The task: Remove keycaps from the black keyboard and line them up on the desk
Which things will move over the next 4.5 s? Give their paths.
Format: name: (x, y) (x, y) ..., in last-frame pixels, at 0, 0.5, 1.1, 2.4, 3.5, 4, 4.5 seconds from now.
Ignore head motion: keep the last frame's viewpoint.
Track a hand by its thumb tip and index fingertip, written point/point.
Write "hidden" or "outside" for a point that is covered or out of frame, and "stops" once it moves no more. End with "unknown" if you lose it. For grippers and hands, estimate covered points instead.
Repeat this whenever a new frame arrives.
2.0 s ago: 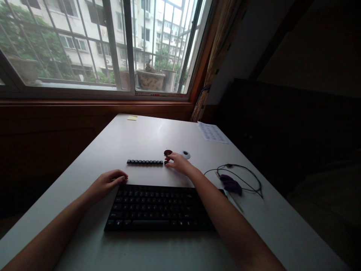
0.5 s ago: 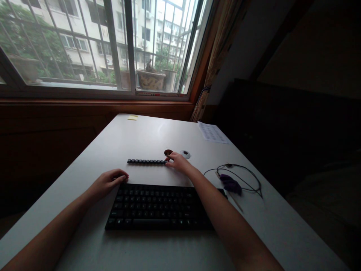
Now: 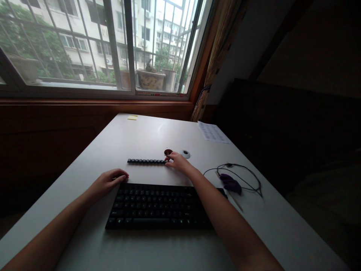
wire keycap puller: hidden (183, 153) (196, 177) (195, 178) (179, 189) (173, 196) (168, 201)
left hand: (126, 177)/(128, 178) (125, 177)/(128, 178) (126, 177)/(128, 178) (126, 177)/(128, 178) (137, 190)/(142, 187) (150, 204)/(156, 191) (150, 202)/(157, 189)
right hand: (167, 165)/(165, 161) (181, 152)/(176, 154) (199, 172)/(193, 173) (191, 177)/(188, 181) (179, 189)/(173, 190) (170, 200)/(163, 195) (166, 207)/(161, 199)

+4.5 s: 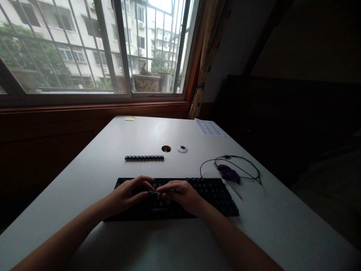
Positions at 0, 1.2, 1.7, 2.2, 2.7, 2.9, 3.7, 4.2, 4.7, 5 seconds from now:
left hand: (147, 193)/(154, 181) (141, 188)/(143, 182) (141, 186)/(143, 182) (141, 186)/(143, 181) (140, 185)/(141, 182) (139, 185)/(140, 183) (140, 185)/(140, 183) (140, 185)/(141, 183) (140, 187)/(141, 184) (141, 187)/(142, 186)

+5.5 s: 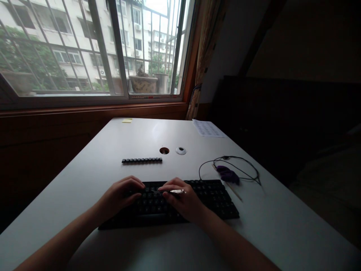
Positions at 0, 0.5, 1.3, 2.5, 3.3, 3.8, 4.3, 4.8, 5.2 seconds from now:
wire keycap puller: (169, 192) (169, 199) (165, 212) (165, 212) (164, 214) (164, 214) (164, 214) (164, 215) (167, 214)
black keycap: (141, 192) (145, 199) (151, 204) (151, 203) (150, 202) (150, 203) (149, 203) (149, 202) (153, 199)
left hand: (140, 194)/(143, 190) (145, 204)/(149, 193) (149, 209)/(152, 186) (149, 206)/(153, 188) (149, 205)/(153, 189) (147, 207)/(152, 187) (147, 206)/(152, 187) (147, 205)/(152, 186) (134, 186)/(139, 178)
right hand: (166, 194)/(159, 190) (169, 196)/(161, 195) (155, 211)/(154, 203) (154, 210)/(152, 202) (154, 210)/(152, 201) (152, 211)/(150, 203) (151, 209)/(150, 202) (151, 209)/(150, 202) (154, 205)/(154, 198)

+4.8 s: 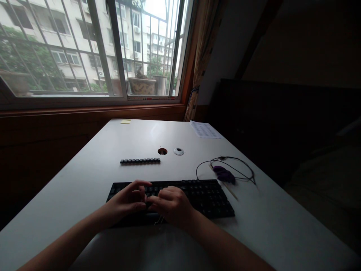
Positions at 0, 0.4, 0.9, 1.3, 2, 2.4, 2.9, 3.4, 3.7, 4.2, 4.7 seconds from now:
black keycap: (147, 202) (151, 199) (155, 191) (168, 170) (166, 159) (164, 159) stops
left hand: (145, 205)/(150, 186) (132, 186)/(138, 178) (114, 173)/(115, 166) (114, 171)/(114, 166) (114, 171)/(116, 168) stops
right hand: (149, 209)/(148, 201) (152, 204)/(152, 197) (156, 196)/(156, 188) (170, 172)/(170, 170) (167, 161)/(166, 159) (166, 162)/(165, 157) (166, 161)/(165, 159) stops

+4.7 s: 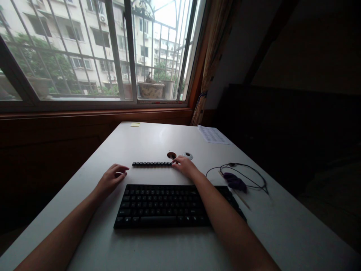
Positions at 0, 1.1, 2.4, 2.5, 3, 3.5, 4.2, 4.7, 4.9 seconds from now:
right hand: (173, 165)/(172, 164) (173, 166)/(172, 164) (173, 166)/(172, 164) (172, 166)/(172, 164) (173, 166)/(172, 163) (173, 161)/(174, 160) (199, 164)/(201, 175) (194, 169)/(198, 180) (192, 170)/(196, 181)

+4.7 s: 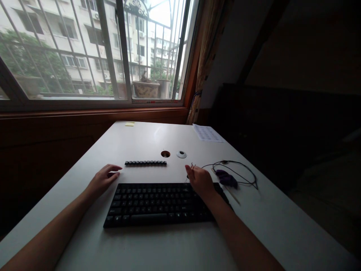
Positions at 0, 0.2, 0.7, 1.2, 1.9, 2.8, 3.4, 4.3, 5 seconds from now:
wire keycap puller: (191, 172) (189, 172) (192, 173) (188, 174) (192, 173) (166, 184) (163, 186) (167, 185) (167, 184)
left hand: (120, 173)/(121, 170) (121, 173)/(121, 171) (121, 174)/(122, 171) (121, 175)/(122, 172) (121, 174)/(122, 172) (144, 194)/(149, 183) (149, 194)/(151, 189) (145, 193)/(147, 187) (146, 188)/(143, 186)
right hand: (186, 167)/(190, 178) (184, 168)/(189, 178) (188, 166)/(195, 178) (182, 173)/(187, 181) (188, 167)/(195, 178) (167, 179)/(171, 191) (163, 185)/(169, 194) (169, 180)/(170, 190) (170, 180)/(178, 188)

